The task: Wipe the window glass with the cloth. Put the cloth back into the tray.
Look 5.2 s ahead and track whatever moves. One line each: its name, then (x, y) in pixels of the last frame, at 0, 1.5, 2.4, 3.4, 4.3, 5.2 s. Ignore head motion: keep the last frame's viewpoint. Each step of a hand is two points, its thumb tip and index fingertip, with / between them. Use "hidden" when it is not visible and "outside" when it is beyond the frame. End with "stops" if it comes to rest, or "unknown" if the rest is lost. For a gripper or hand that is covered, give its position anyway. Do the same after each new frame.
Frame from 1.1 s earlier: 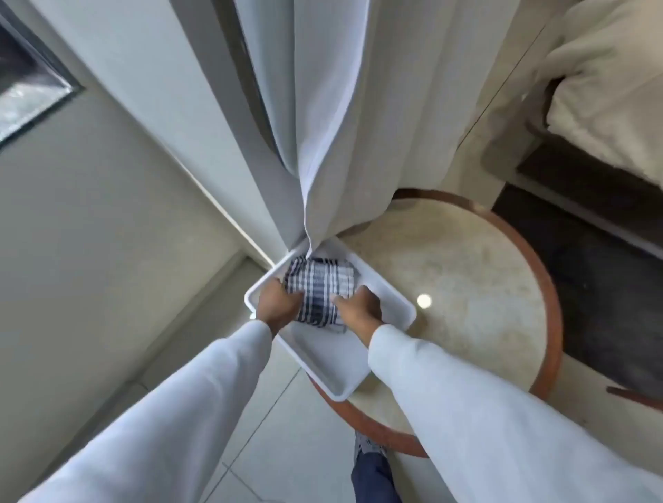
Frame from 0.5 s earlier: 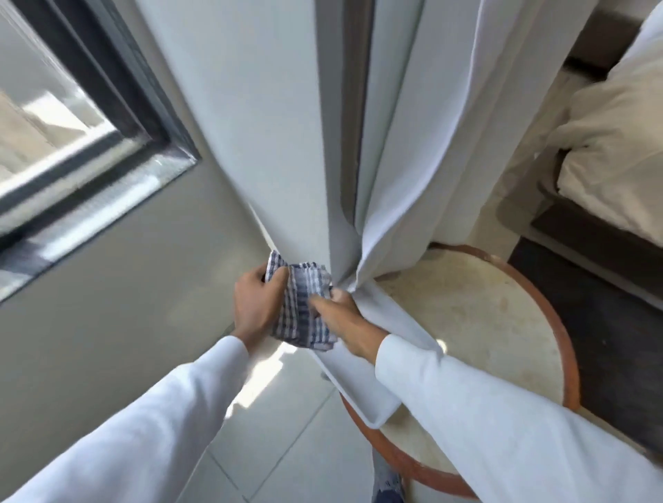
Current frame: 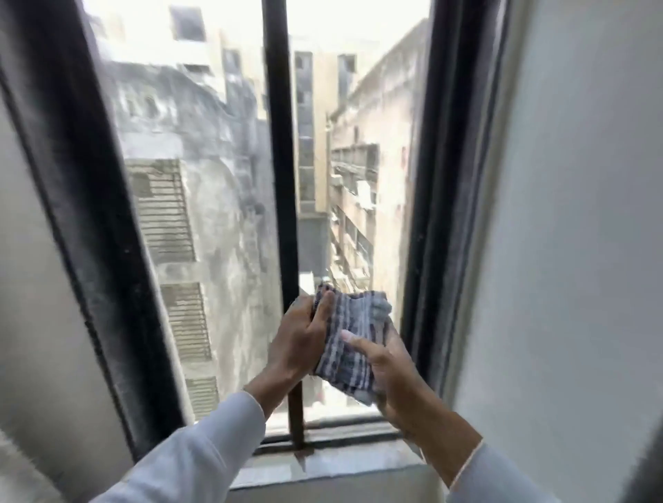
checkered cloth: (350, 340) (221, 177) (364, 163) (320, 198) (354, 171) (397, 483)
left hand: (330, 292)/(333, 319) (118, 195)/(101, 167) (285, 224)/(275, 170) (283, 231)/(282, 180) (296, 223)/(283, 184) (391, 421)/(380, 413)
right hand: (340, 338)/(349, 309) (205, 196)/(213, 165) (349, 173)/(359, 149) (304, 212)/(299, 186) (336, 185)/(349, 156) (434, 458)/(410, 462)

